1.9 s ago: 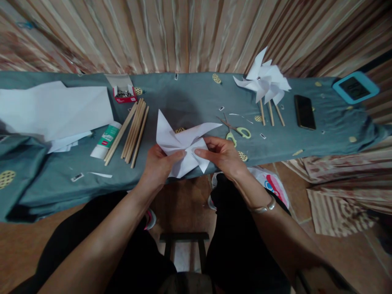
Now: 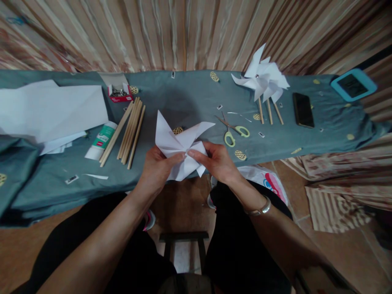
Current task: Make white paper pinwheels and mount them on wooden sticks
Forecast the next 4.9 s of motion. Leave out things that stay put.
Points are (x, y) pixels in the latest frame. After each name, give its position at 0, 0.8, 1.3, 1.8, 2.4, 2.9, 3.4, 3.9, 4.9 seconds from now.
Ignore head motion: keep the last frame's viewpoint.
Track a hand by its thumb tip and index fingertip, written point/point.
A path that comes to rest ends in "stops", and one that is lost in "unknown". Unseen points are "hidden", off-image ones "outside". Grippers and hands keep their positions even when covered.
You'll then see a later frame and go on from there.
left hand: (193, 154)/(185, 146) (192, 154)/(186, 146) (189, 155)/(184, 146) (191, 156)/(184, 146) (189, 154)/(183, 147) (187, 152)/(185, 147) (186, 151)/(182, 142) (188, 152)/(183, 144) (183, 148)/(181, 143)
right hand: (188, 152)/(192, 158) (185, 150)/(191, 157) (183, 150)/(190, 159) (185, 148)/(189, 158) (183, 150)/(188, 159) (184, 148)/(188, 159) (197, 144)/(193, 138) (205, 144)/(199, 138) (191, 158)/(187, 159)

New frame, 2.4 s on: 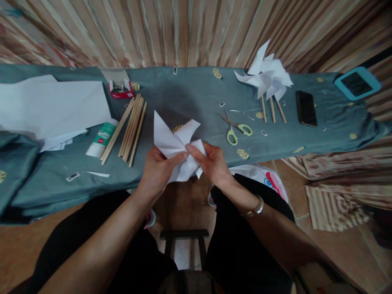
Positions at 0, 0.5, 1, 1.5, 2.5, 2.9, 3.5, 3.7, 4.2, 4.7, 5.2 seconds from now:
left hand: (192, 152)/(186, 145) (190, 150)/(187, 144) (189, 149)/(184, 140) (191, 150)/(185, 142) (186, 146)/(184, 141) (188, 147)/(185, 140) (191, 148)/(185, 141) (191, 148)/(186, 142) (187, 147)/(183, 142) (188, 150)/(185, 141) (190, 152)/(184, 144)
right hand: (186, 148)/(191, 157) (187, 146)/(190, 157) (200, 142)/(195, 136) (209, 142)/(202, 136) (194, 156)/(190, 157) (193, 152)/(192, 154) (192, 151)/(193, 152) (192, 151)/(193, 153) (193, 151)/(196, 150) (193, 148)/(195, 134) (185, 152)/(190, 139)

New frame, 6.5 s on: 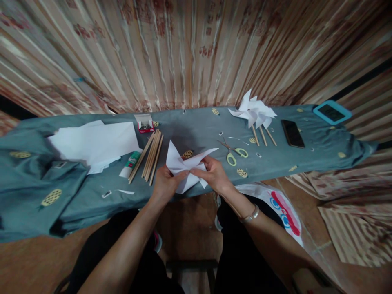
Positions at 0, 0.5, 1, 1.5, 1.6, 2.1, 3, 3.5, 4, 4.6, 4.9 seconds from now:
white paper pinwheel: (189, 169) (181, 163) (124, 142) (72, 148) (71, 148) (72, 147) (85, 145) (87, 145) (88, 145) (92, 144) (110, 143)
left hand: (192, 171)/(187, 165) (183, 165)/(180, 158) (128, 147)/(123, 144) (79, 153)/(72, 150) (77, 152)/(69, 150) (76, 151)/(73, 147) (88, 150)/(83, 145) (90, 150)/(85, 145) (92, 149)/(85, 143) (96, 148)/(90, 143) (114, 146)/(108, 143)
right hand: (189, 171)/(192, 161) (183, 164)/(186, 155) (182, 144)/(183, 145) (158, 134)/(154, 134) (153, 128)/(149, 129) (148, 129)/(147, 128) (146, 126)/(146, 127) (146, 127)/(147, 127) (146, 126)/(146, 125) (147, 130)/(145, 132) (169, 148)/(171, 149)

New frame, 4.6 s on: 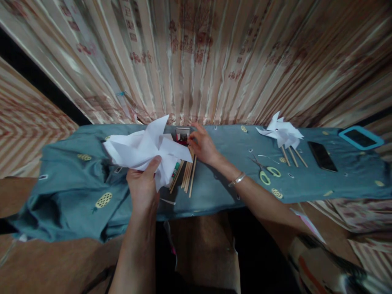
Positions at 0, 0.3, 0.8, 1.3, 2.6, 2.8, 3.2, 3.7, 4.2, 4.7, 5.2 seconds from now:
white paper pinwheel: (157, 152) (172, 152) (212, 158) (229, 164) (219, 158) (218, 159) (215, 158) (218, 159) (198, 148) (169, 148) (151, 148)
small metal thumbtack: hidden (217, 162) (245, 169) (256, 173) hidden hidden hidden hidden hidden hidden hidden
left hand: (162, 156)/(153, 151) (177, 156)/(168, 152) (216, 162)/(207, 160) (234, 167)/(225, 162) (220, 160)/(217, 158) (219, 161)/(216, 159) (216, 160)/(212, 156) (219, 161)/(216, 159) (203, 152)/(196, 150) (174, 152)/(169, 148) (158, 154)/(149, 147)
right hand: (189, 141)/(186, 143) (219, 161)/(216, 162) (248, 168)/(244, 169) (260, 173)/(254, 171) (242, 178)/(237, 176) (238, 180)/(234, 180) (236, 180)/(233, 180) (237, 181)/(233, 180) (235, 173)/(230, 173) (218, 160)/(212, 160) (189, 139)/(185, 138)

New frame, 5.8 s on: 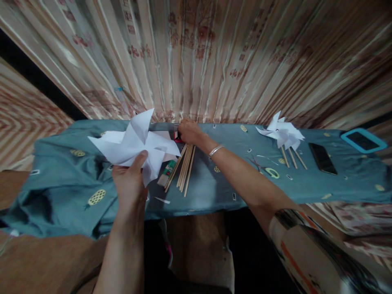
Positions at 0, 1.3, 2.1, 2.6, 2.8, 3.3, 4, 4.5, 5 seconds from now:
white paper pinwheel: (144, 147) (152, 147) (152, 147) (154, 148) (154, 148) (171, 148) (200, 148) (198, 147) (193, 145)
small metal thumbtack: hidden hidden hidden hidden hidden (216, 158) (226, 166) hidden hidden
left hand: (149, 151)/(140, 146) (156, 150)/(148, 146) (156, 151)/(149, 148) (157, 151)/(150, 148) (159, 150)/(151, 148) (175, 152)/(167, 152) (204, 152)/(197, 153) (203, 149)/(195, 151) (198, 148)/(190, 148)
right hand: (183, 133)/(180, 131) (181, 133)/(178, 132) (179, 133)/(178, 133) (179, 133)/(175, 133) (181, 133)/(178, 133) (217, 158)/(218, 161) (231, 166)/(228, 164) (224, 163)/(221, 161) (225, 160)/(220, 159)

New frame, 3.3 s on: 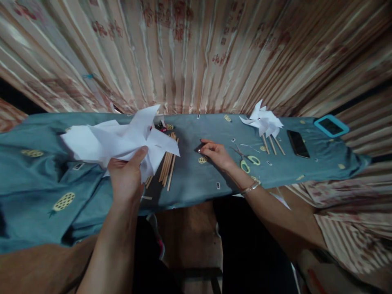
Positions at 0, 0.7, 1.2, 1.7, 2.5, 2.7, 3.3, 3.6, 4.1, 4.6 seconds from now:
white paper pinwheel: (145, 142) (180, 140) (177, 140) (171, 138) (174, 139) (176, 139) (180, 139) (182, 139) (189, 143) (200, 147)
small metal thumbtack: (199, 150) (210, 158) hidden hidden hidden hidden hidden hidden hidden (215, 155)
left hand: (150, 145)/(141, 146) (184, 144)/(177, 146) (182, 141)/(174, 144) (177, 141)/(168, 141) (178, 142)/(171, 145) (181, 143)/(174, 146) (183, 142)/(177, 142) (186, 142)/(181, 143) (192, 146)/(186, 147) (202, 150)/(198, 147)
right hand: (200, 150)/(201, 153) (215, 157)/(212, 156) (208, 155)/(205, 152) (209, 152)/(204, 151) (208, 155)/(205, 153) (206, 156)/(204, 156) (213, 155)/(209, 156) (215, 152)/(210, 152) (213, 156)/(208, 158) (218, 155)/(216, 154)

